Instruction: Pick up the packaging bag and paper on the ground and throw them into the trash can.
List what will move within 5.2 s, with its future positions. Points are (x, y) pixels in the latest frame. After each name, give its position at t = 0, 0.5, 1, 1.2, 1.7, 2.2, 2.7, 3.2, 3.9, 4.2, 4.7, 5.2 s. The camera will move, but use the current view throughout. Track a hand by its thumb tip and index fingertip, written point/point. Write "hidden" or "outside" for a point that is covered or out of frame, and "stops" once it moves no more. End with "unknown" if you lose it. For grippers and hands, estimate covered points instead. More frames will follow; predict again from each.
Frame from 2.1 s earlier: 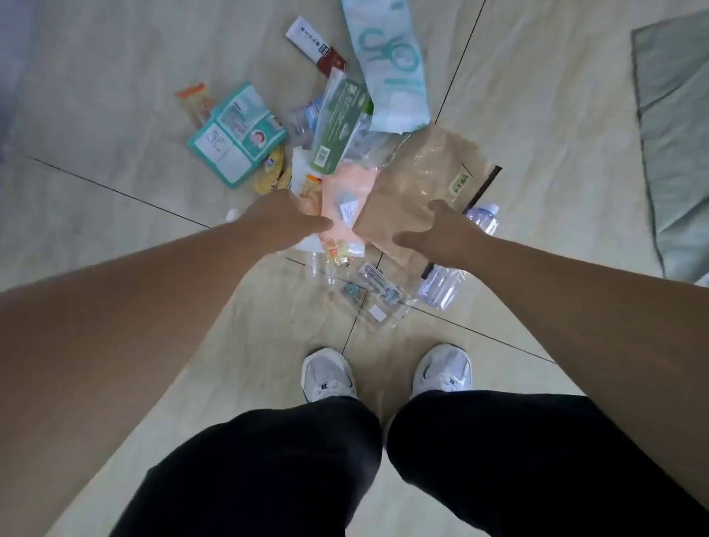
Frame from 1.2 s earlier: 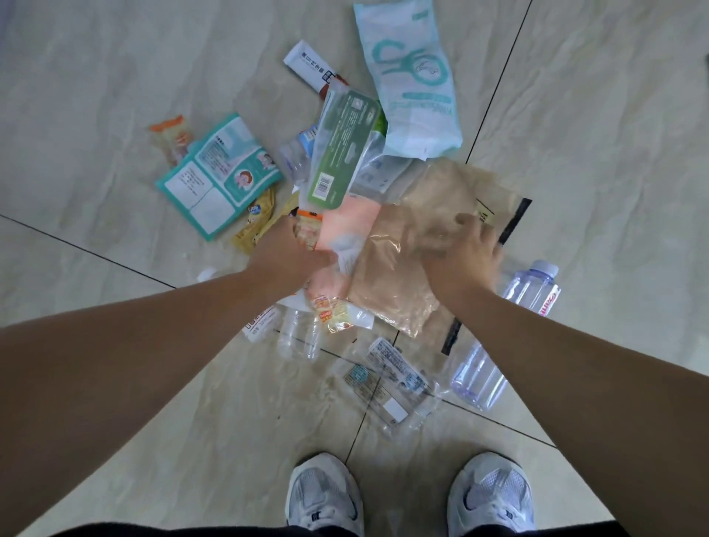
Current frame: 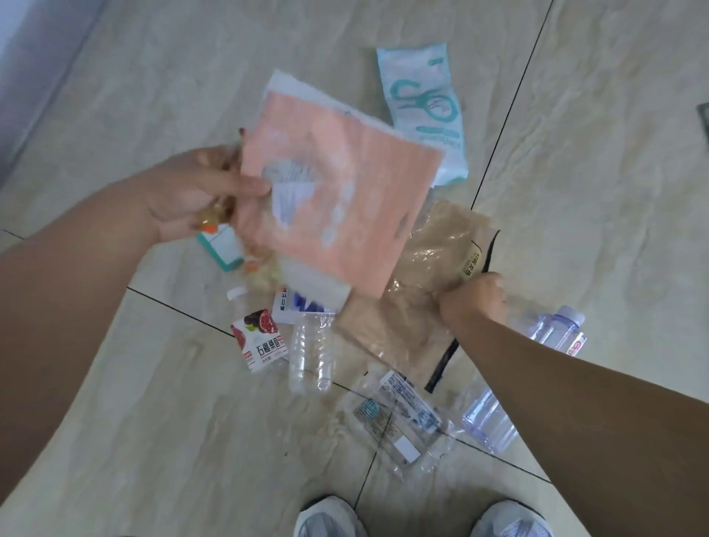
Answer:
pink packaging bag with white paper and wrapper: (336, 194) (372, 193) (365, 196) (359, 193) hidden hidden hidden hidden hidden hidden hidden hidden
brown bag with black zip edge: (421, 288) (419, 282) (465, 263) (490, 251) hidden hidden hidden hidden hidden hidden hidden hidden
left hand: (266, 194)/(271, 193) (338, 181)/(322, 176) (326, 185)/(315, 175) (311, 195)/(295, 179) unknown
right hand: (445, 289)/(486, 287) (450, 294)/(450, 281) (488, 265)/(508, 259) (512, 258)/(535, 250) unknown

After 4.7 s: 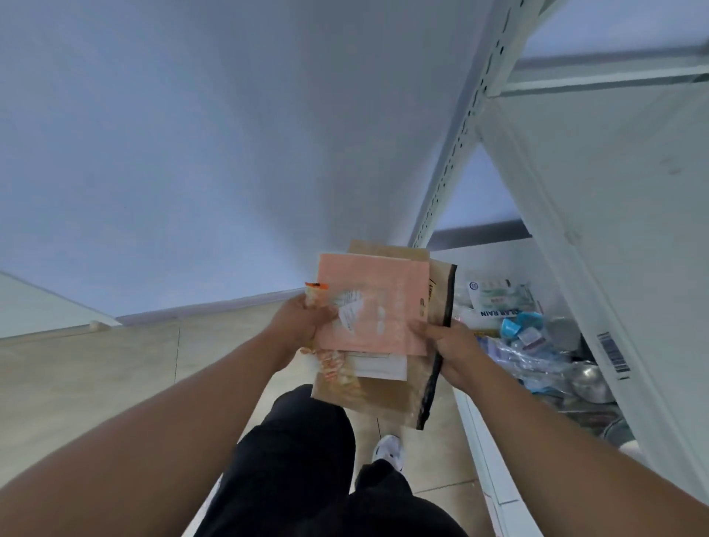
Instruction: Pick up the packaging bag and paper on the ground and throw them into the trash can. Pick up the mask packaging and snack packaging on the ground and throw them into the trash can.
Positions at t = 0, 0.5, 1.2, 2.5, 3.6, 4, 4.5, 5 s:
pink packaging bag with white paper and wrapper: (372, 306) (374, 269) (372, 281) (382, 299) hidden hidden hidden hidden
brown bag with black zip edge: (397, 376) (376, 328) (379, 317) (384, 316) (379, 304) (379, 304) (379, 304) hidden
left hand: (335, 309)/(336, 305) (346, 269)/(348, 268) (356, 283)/(356, 282) (380, 295)/(364, 294) (302, 321)/(283, 320) (265, 396)/(249, 404) (243, 506)/(231, 517) (262, 503)/(249, 509)
right hand: (407, 326)/(408, 317) (402, 286)/(403, 285) (389, 296)/(392, 300) (395, 298)/(399, 307) (331, 316)/(343, 302) (307, 360)/(312, 341) (270, 446)/(273, 418) (275, 473)/(268, 439)

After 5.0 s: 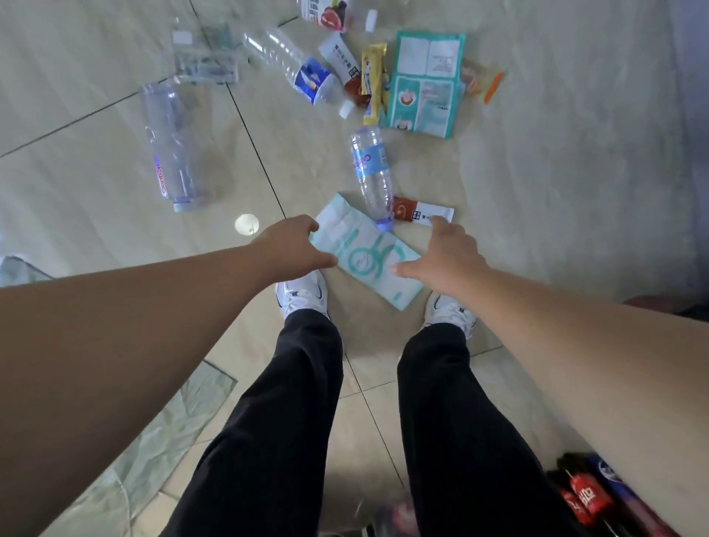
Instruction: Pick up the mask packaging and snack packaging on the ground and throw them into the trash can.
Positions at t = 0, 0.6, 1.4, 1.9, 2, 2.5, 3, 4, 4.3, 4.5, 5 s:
white and teal KN95 mask packaging: (368, 252) (380, 270) (395, 248) (409, 127) (410, 121) (444, 76) (421, 88) (409, 93) (452, 65) (525, 39) outside
white and brown snack sachet: (422, 213) (401, 214) (430, 213) (483, 78) (491, 65) (530, 28) (458, 57) (461, 74) (527, 56) (626, 32) outside
teal printed packet: (425, 84) (425, 84) (425, 84) (425, 84) (425, 84) (425, 84) (425, 84) (468, 43) (550, 10) outside outside
yellow cartoon snack wrapper: (374, 83) (374, 83) (374, 83) hidden hidden hidden (378, 93) (362, 114) (382, 91) (422, 58) outside
left hand: (337, 259)/(317, 224) (353, 244)/(329, 222) (333, 218)/(313, 207) (363, 78)/(316, 80) (385, 55)/(319, 69) (419, 16)/(400, 24) (392, 41)/(368, 41) (400, 78)/(391, 80) (441, 43)/(435, 46) outside/(510, 1) outside
right hand: (388, 267)/(433, 220) (388, 253)/(414, 213) (430, 228)/(428, 230) (451, 102)/(437, 102) (441, 99)/(430, 94) (482, 58)/(478, 42) (441, 69)/(444, 68) (428, 96)/(431, 82) (475, 75)/(482, 57) (559, 39)/(564, 31) outside

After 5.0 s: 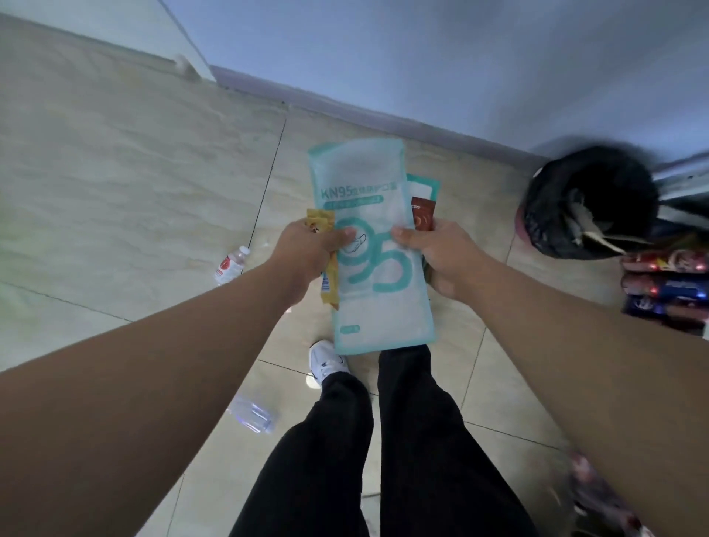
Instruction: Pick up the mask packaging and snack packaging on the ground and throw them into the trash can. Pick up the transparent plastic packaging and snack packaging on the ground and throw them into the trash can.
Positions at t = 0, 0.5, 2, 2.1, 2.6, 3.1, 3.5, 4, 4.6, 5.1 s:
white and teal KN95 mask packaging: (372, 246) (518, 302) (646, 211) (640, 211) (647, 208) (636, 205) (578, 234) (578, 234) (578, 234) hidden
white and brown snack sachet: (422, 214) (558, 275) (658, 217) (649, 218) hidden hidden hidden hidden hidden hidden
teal printed packet: (422, 188) (539, 243) (634, 216) (627, 219) hidden hidden hidden hidden hidden hidden
yellow cartoon snack wrapper: (326, 257) (426, 278) (559, 203) (558, 203) (573, 178) (548, 187) stops
left hand: (355, 236)/(351, 233) (480, 269)/(473, 267) (621, 196)/(600, 195) (622, 198)/(599, 196) (612, 192)/(599, 192) (568, 216)/(537, 204) (499, 207)/(465, 194) (373, 300)/(342, 292) (319, 363)/(299, 364) (288, 349)/(272, 356)
right hand: (387, 237)/(385, 232) (523, 293)/(519, 281) (642, 224)/(642, 215) (636, 223)/(630, 222) (654, 220)/(643, 231) (624, 227)/(633, 234) (551, 204)/(565, 182) (432, 244)/(424, 200) (336, 295)/(322, 256) (295, 288)/(283, 256)

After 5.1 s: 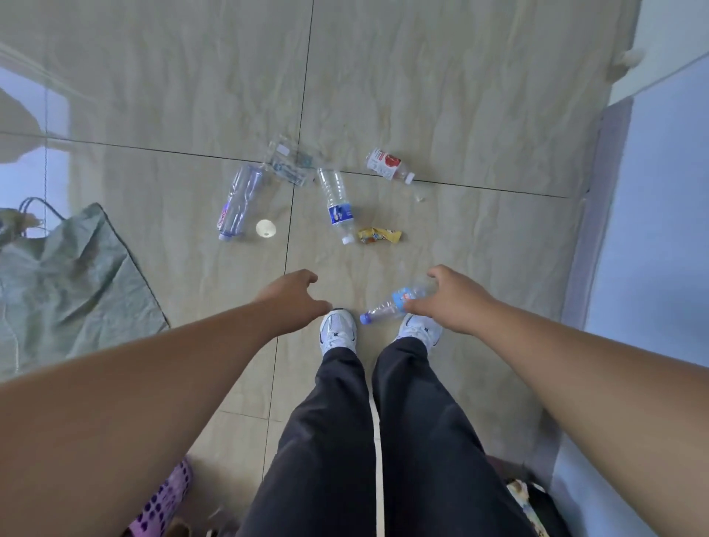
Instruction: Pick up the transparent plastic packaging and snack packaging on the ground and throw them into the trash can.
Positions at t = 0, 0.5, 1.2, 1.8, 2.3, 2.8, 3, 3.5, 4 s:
yellow snack wrapper: (380, 236) (380, 236) (380, 236) (368, 231) (373, 228) (374, 222) (360, 207) (368, 261) (464, 424)
transparent plastic packaging: (289, 161) (289, 161) (289, 161) (292, 155) (307, 183) (298, 201) (304, 190) (393, 239) (502, 437)
left hand: (329, 301)/(313, 273) (325, 264)/(312, 239) (283, 205)/(282, 183) (295, 195)/(299, 175) (299, 178)/(303, 151) (292, 197)/(285, 190) (297, 188)/(288, 180) (377, 240)/(365, 240) (470, 436)/(474, 415)
right hand: (401, 304)/(428, 268) (402, 278)/(427, 248) (360, 253)/(374, 234) (366, 242)/(370, 227) (375, 224)/(376, 225) (378, 210)/(382, 210) (363, 194)/(368, 195) (383, 254)/(393, 260) (496, 441)/(536, 467)

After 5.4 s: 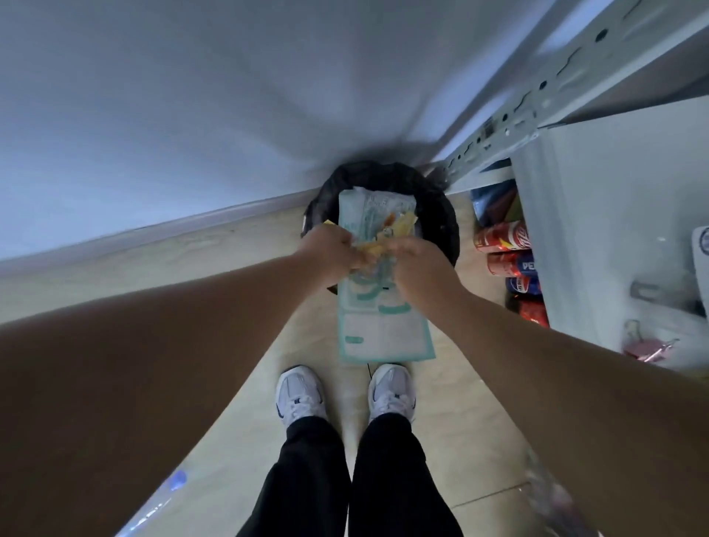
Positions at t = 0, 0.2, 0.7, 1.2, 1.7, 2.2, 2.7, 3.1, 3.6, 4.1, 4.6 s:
white and teal KN95 mask packaging: (382, 299) (382, 299) (388, 288) (377, 282) (379, 269) (378, 254) stops
yellow cartoon snack wrapper: (318, 236) (318, 236) (318, 236) (318, 236) (318, 236) (318, 236) (293, 288) (293, 291) (267, 276) (363, 240) (344, 328)
yellow snack wrapper: (385, 236) (393, 224) (386, 199) (385, 233) hidden hidden hidden hidden hidden hidden hidden
transparent plastic packaging: (385, 219) (382, 220) (374, 189) (376, 222) hidden hidden hidden hidden hidden hidden hidden
left hand: (375, 256)/(359, 256) (342, 243)/(330, 224) (342, 273)/(337, 258) (298, 275)/(296, 275) (297, 336)/(289, 328) (270, 359)/(259, 343) (259, 395)/(249, 383) (266, 397)/(257, 386) (267, 355)/(253, 338) (324, 361)/(297, 330) outside
right hand: (399, 265)/(378, 245) (403, 257)/(389, 236) (390, 239)/(373, 187) (366, 258)/(375, 240) (370, 242)/(379, 243) (282, 296)/(293, 272) (295, 325)/(297, 311) (300, 321)/(302, 302) (270, 320)/(274, 297) (385, 277)/(387, 245) (275, 479)/(294, 384)

